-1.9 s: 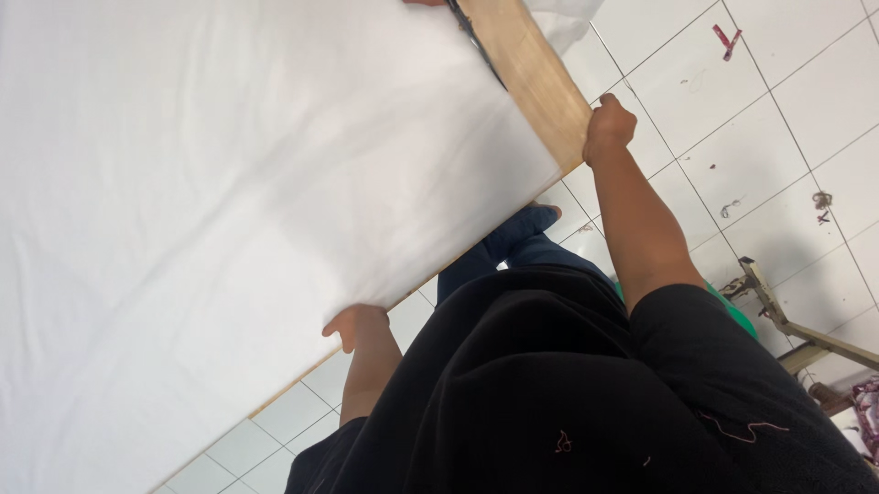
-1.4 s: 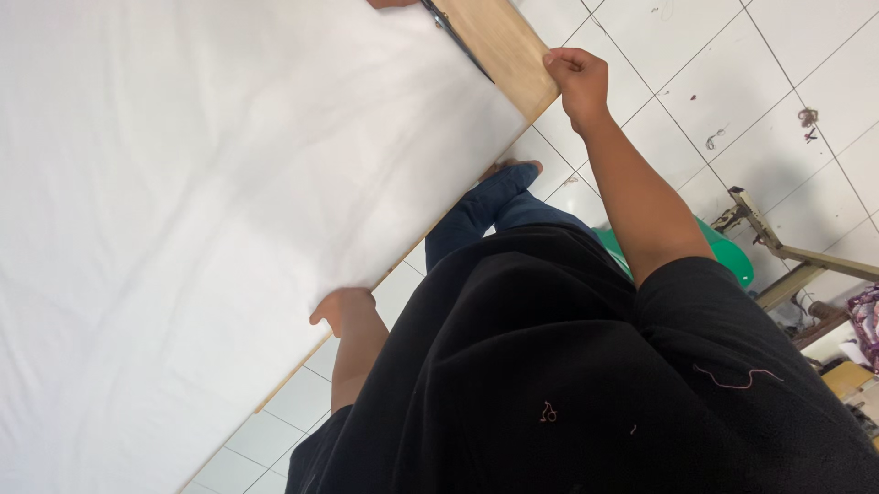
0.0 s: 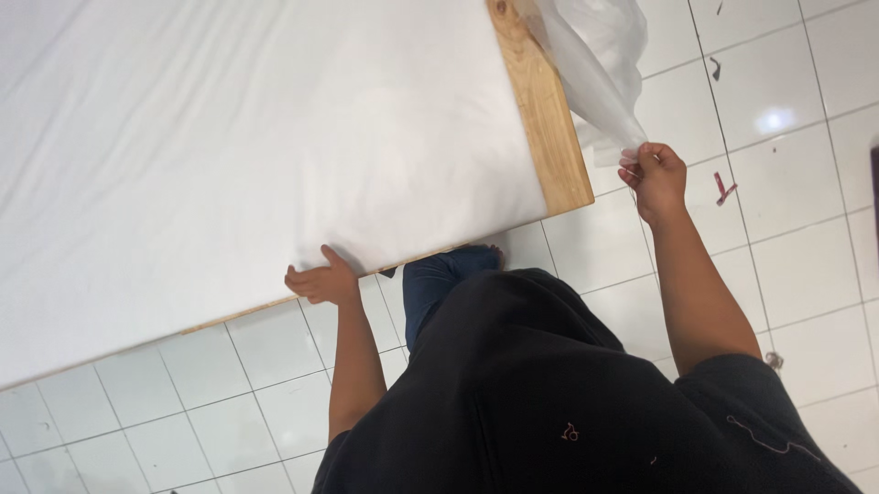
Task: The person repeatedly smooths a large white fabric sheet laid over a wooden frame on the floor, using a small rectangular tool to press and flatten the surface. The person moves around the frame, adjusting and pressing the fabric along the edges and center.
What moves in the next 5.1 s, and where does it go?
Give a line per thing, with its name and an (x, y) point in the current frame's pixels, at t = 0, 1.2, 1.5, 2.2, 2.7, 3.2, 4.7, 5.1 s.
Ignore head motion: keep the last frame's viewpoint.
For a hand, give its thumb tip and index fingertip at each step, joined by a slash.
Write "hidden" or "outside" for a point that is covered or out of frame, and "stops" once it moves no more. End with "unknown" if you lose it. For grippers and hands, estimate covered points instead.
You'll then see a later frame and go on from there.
sheer white fabric sheet: (593, 69) outside outside (345, 4) outside outside outside outside
left hand: (325, 246)/(288, 267) (509, 121)/(515, 134) (549, 111)/(558, 113) (282, 229)/(302, 230) outside outside outside outside
right hand: (643, 146)/(636, 152) (536, 155)/(527, 134) (569, 141)/(546, 138) outside (139, 161)/(122, 144) (91, 231)/(97, 235) outside outside

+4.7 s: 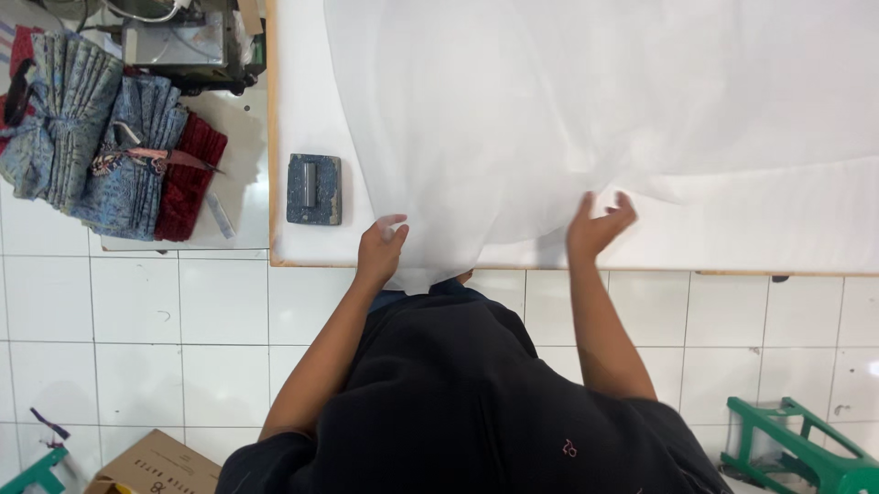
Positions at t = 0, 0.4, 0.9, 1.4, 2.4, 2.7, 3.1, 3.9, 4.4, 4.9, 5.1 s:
sheer white fabric sheet: (563, 117) (526, 118) (479, 121) (447, 131) (399, 121) (413, 123) (441, 127) (439, 145) (454, 159) (483, 138) (490, 142)
blue-gray rectangular weight with handle: (313, 189) (313, 189) (315, 190) (317, 185) (248, 190) (239, 193) stops
left hand: (406, 229)/(405, 223) (382, 215)/(385, 216) (320, 205)/(285, 171) (324, 184)/(296, 153) (257, 189)/(238, 163) (262, 187)/(261, 193) (308, 213)/(317, 225) (267, 207)/(277, 210) (251, 213)/(261, 215) (266, 218)/(271, 224) (277, 225)/(281, 228)
right hand: (589, 196)/(617, 194) (390, 250)/(375, 232) (365, 223)/(364, 219) (380, 216)/(378, 210) (309, 239)/(306, 230) (303, 232)/(305, 224) (326, 239)/(317, 224) (401, 222)/(389, 210) (495, 226)/(496, 222) (507, 244)/(507, 241) (508, 245)/(510, 242)

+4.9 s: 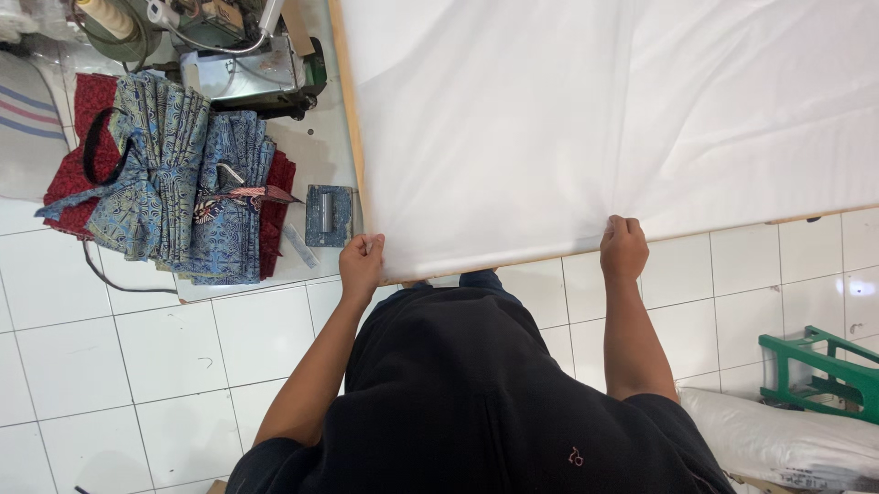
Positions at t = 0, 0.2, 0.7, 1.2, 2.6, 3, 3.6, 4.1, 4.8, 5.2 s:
sheer white fabric sheet: (597, 123) (596, 126) (582, 142) (618, 101) (559, 156) (555, 158) (588, 132) (589, 159) (548, 84) (548, 84)
blue-gray rectangular weight with handle: (328, 215) (328, 215) (328, 215) (328, 215) (328, 215) (328, 215) (329, 218) (409, 193) (410, 208) (410, 208)
left hand: (383, 237)/(384, 242) (384, 242)/(384, 245) (384, 248)/(381, 251) (383, 256)/(376, 255) (384, 265)/(374, 259) (382, 268)/(371, 261) (337, 213)/(315, 211) (419, 188)/(400, 195) (576, 200)/(557, 179) (742, 177)/(747, 169)
right hand: (612, 224)/(612, 221) (611, 224)/(611, 221) (606, 234)/(605, 229) (605, 238)/(604, 232) (607, 241)/(603, 238) (603, 243)/(600, 240) (604, 246)/(603, 245) (605, 245)/(601, 242) (684, 320)/(685, 312) (770, 360)/(772, 361)

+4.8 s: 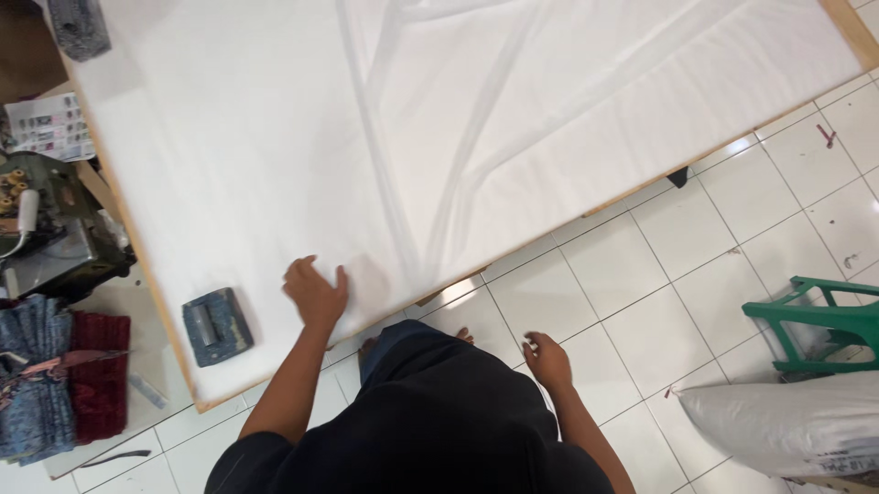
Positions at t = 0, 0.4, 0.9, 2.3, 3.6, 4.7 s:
sheer white fabric sheet: (412, 144) (412, 144) (412, 144) outside outside (750, 62)
left hand: (342, 270)/(312, 258) (499, 192)/(498, 184) (643, 80)/(646, 93) outside/(732, 5) (752, 10)/(734, 3) (737, 113)/(734, 115)
right hand: (522, 344)/(525, 334) (643, 355)/(652, 354) (729, 294)/(729, 300) outside outside outside

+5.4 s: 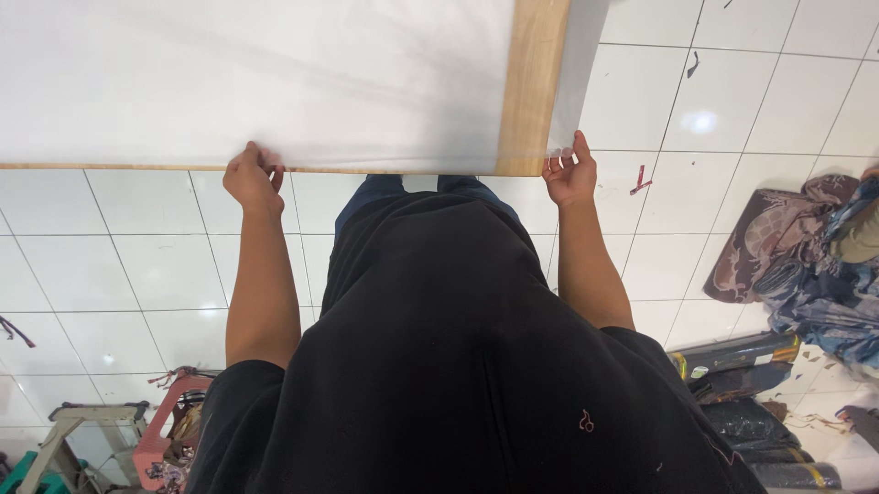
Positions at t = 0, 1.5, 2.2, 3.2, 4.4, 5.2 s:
sheer white fabric sheet: (302, 82) (283, 105) (220, 52) (170, 8) outside outside
left hand: (249, 143)/(256, 149) (209, 157)/(215, 170) (212, 157)/(217, 170) (210, 162)/(213, 171) (238, 117)/(195, 81) (237, 115)/(196, 79)
right hand: (578, 140)/(575, 133) (555, 161)/(561, 159) (543, 146)/(558, 149) (543, 141)/(544, 143) (563, 153)/(541, 156) (563, 151)/(542, 154)

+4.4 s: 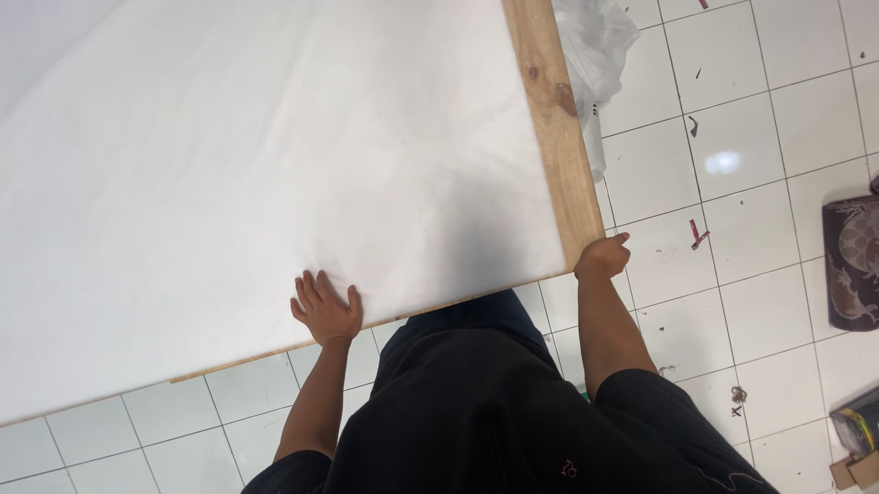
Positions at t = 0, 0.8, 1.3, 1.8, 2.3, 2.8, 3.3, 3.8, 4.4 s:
sheer white fabric sheet: (288, 165) (282, 178) (291, 178) (294, 176) (290, 164) (278, 126) (285, 119) (292, 125) (316, 164)
right hand: (629, 234)/(607, 243) (627, 233)/(607, 240) (625, 231)/(607, 238) (624, 230)/(611, 238) (624, 230)/(610, 238) (619, 233)/(610, 240) (617, 233)/(606, 238) (613, 234)/(604, 239) (601, 236)/(597, 237)

